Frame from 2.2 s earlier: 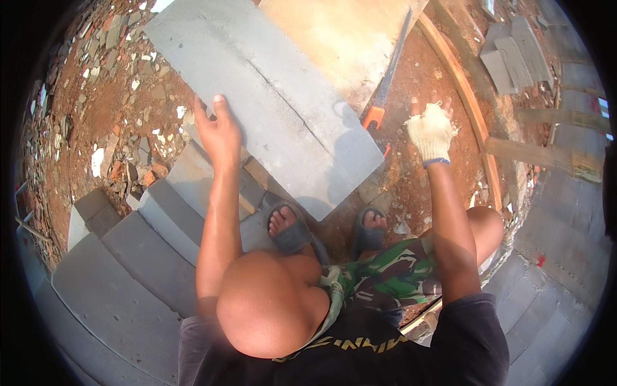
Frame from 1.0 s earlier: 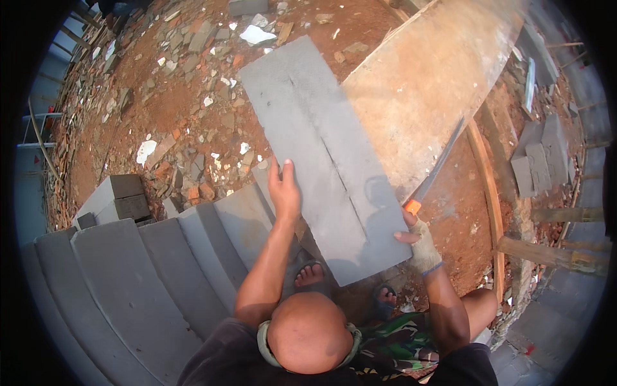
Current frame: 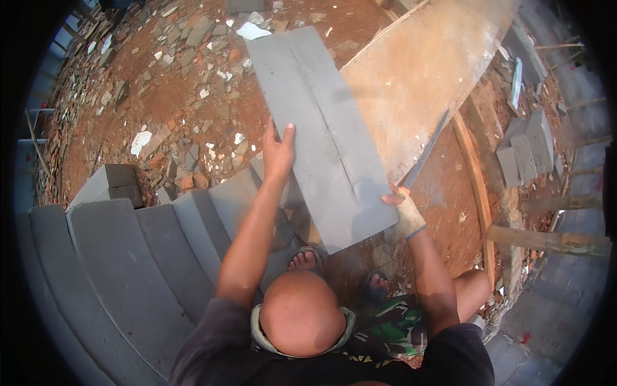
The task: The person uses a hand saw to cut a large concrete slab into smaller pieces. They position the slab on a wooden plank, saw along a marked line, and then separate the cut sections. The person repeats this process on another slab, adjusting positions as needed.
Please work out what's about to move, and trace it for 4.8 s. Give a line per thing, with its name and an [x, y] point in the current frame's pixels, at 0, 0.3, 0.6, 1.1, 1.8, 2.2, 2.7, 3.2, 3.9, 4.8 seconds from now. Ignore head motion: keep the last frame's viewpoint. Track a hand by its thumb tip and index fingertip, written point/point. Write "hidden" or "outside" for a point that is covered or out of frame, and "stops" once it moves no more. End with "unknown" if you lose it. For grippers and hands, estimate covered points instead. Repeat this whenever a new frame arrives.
hand saw with orange handle: [416, 169] [416, 169] [416, 169] [412, 175] [413, 179] [438, 213] [393, 281] [395, 297] [376, 269] [368, 252]
gray concrete slab: [324, 137] [317, 135] [319, 137] [314, 133] [321, 140] [318, 136] [318, 137] [321, 137] [317, 143] [334, 171]
left hand: [287, 124]/[269, 120] [297, 151]/[280, 149] [316, 163]/[283, 157] [313, 167]/[289, 160] [315, 163]/[291, 159] [310, 158]/[278, 150] [313, 158]/[298, 139] [314, 156]/[299, 140] [313, 159]/[295, 141] [315, 159]/[293, 142]
right hand: [380, 197]/[372, 180] [379, 199]/[375, 177] [383, 194]/[376, 179] [384, 217]/[391, 215] [386, 215]/[392, 216] [421, 265]/[426, 261] [396, 322]/[402, 313] [401, 336]/[405, 331] [386, 300]/[392, 294] [379, 284]/[382, 281]

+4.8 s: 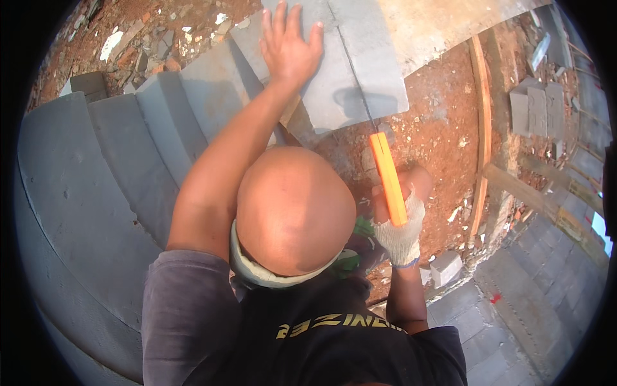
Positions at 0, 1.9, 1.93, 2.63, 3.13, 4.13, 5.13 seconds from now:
hand saw with orange handle: [376, 133] [368, 112] [370, 111] [378, 169] [364, 139] [349, 123] [364, 173]
gray concrete slab: [337, 43] [350, 83] [352, 84] [350, 83] [338, 83] [313, 37] [316, 36]
left hand: [317, 27]/[292, 6] [319, 25]/[296, 3] [319, 26]/[297, 4] [314, 22]/[291, 1] [309, 20]/outside [311, 16]/outside [311, 16]/outside
right hand: [377, 185]/[382, 182] [376, 185]/[377, 180] [375, 176]/[376, 172] [372, 207]/[374, 205] [369, 187]/[370, 182] [352, 188]/[364, 180] [365, 216]/[374, 200]

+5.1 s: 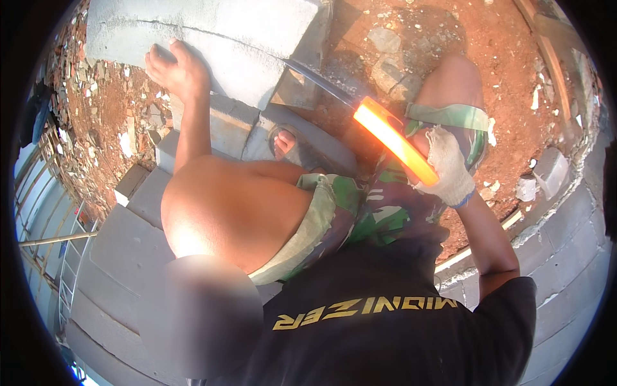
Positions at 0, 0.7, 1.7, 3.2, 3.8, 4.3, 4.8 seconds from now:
hand saw with orange handle: [359, 106] [322, 85] [322, 84] [343, 100] [302, 70] [294, 65] [312, 83]
gray concrete slab: [207, 34] [203, 39] hidden [201, 39] [199, 38] [198, 36] [192, 40]
right hand: [392, 155]/[389, 131] [375, 144]/[380, 126] [366, 143]/[376, 125] [384, 152]/[384, 135] [356, 125]/[360, 108] [342, 116]/[346, 102] [367, 140]/[371, 125]

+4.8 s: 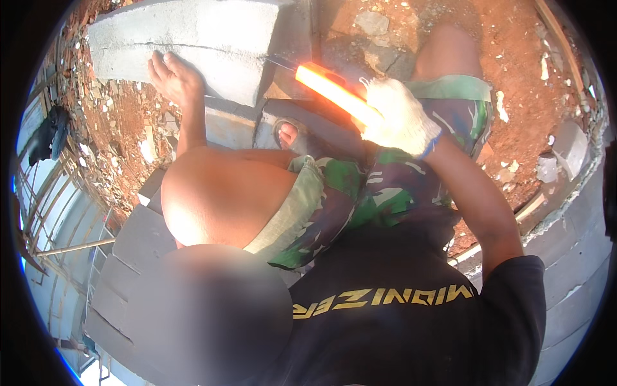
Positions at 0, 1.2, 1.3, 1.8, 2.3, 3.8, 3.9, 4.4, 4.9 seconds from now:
hand saw with orange handle: [303, 73] [288, 65] [336, 85] [324, 75] [281, 56] [342, 59] [351, 65] [398, 100] [376, 99]
gray concrete slab: [188, 48] [190, 50] [191, 48] [193, 48] [193, 51] [186, 64] [187, 59] [184, 55] [187, 49]
left hand: [171, 48]/[155, 47] [167, 53]/[151, 52] [168, 49]/[152, 50] [168, 48]/[150, 50] [173, 40]/[148, 49] [179, 46]/[153, 57] [181, 46]/[156, 55] [189, 40]/[162, 49] [207, 69]/[210, 86]
right hand: [364, 124]/[367, 109] [353, 116]/[349, 96] [382, 130]/[377, 111] [364, 121]/[367, 104] [345, 101]/[349, 86] [394, 104]/[394, 95] [405, 118]/[404, 104] [473, 196]/[479, 183] [446, 192]/[452, 175]

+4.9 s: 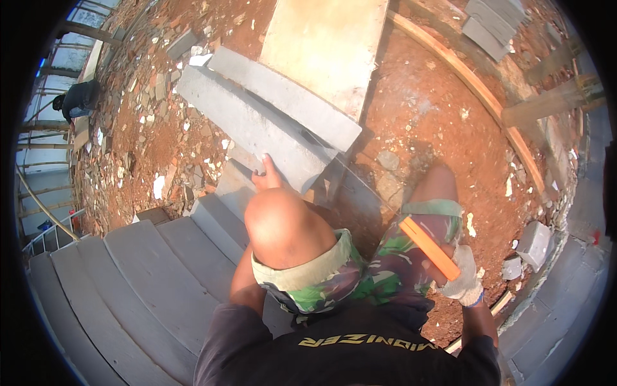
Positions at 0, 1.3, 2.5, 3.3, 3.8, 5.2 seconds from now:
hand saw with orange handle: [390, 207] [386, 207] [384, 146] [360, 94] [359, 112] [387, 128]
gray concrete slab: [255, 127] [250, 126] [246, 128] [250, 125] [251, 132] [249, 138]
left hand: [266, 153]/[255, 167] [280, 175]/[277, 163] [283, 174]/[294, 164] [289, 170]/[297, 161] [290, 180]/[298, 171] [292, 199]/[283, 188]
right hand: [427, 265]/[431, 254] [419, 262]/[422, 249] [409, 206]/[415, 195] [333, 143]/[346, 118] [311, 187]/[324, 166] [374, 180]/[382, 168]

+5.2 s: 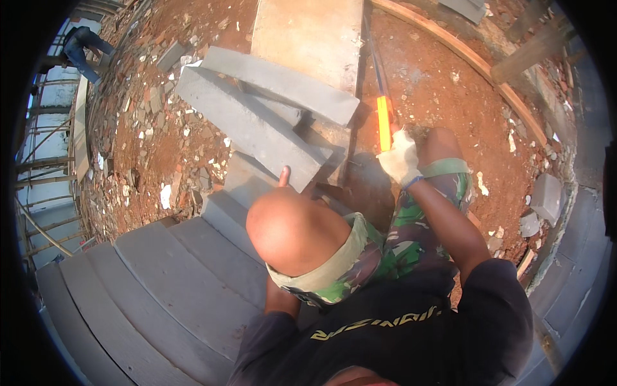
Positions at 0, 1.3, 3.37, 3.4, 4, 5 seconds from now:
hand saw with orange handle: [382, 95] [321, 163] [316, 165] [316, 162] [349, 98] [330, 62]
gray concrete slab: [249, 125] [253, 138] [246, 135] [247, 134] [252, 128] [255, 117]
left hand: [300, 178]/[290, 171] [284, 177]/[293, 166] [269, 177]/[286, 165] [272, 176]/[288, 165] [301, 175]/[307, 167] [319, 175]/[311, 160]
right hand: [378, 148]/[384, 135] [357, 208]/[355, 200] [366, 209]/[365, 200] [370, 207]/[369, 198] [361, 133]/[368, 109] [232, 98]/[243, 82]

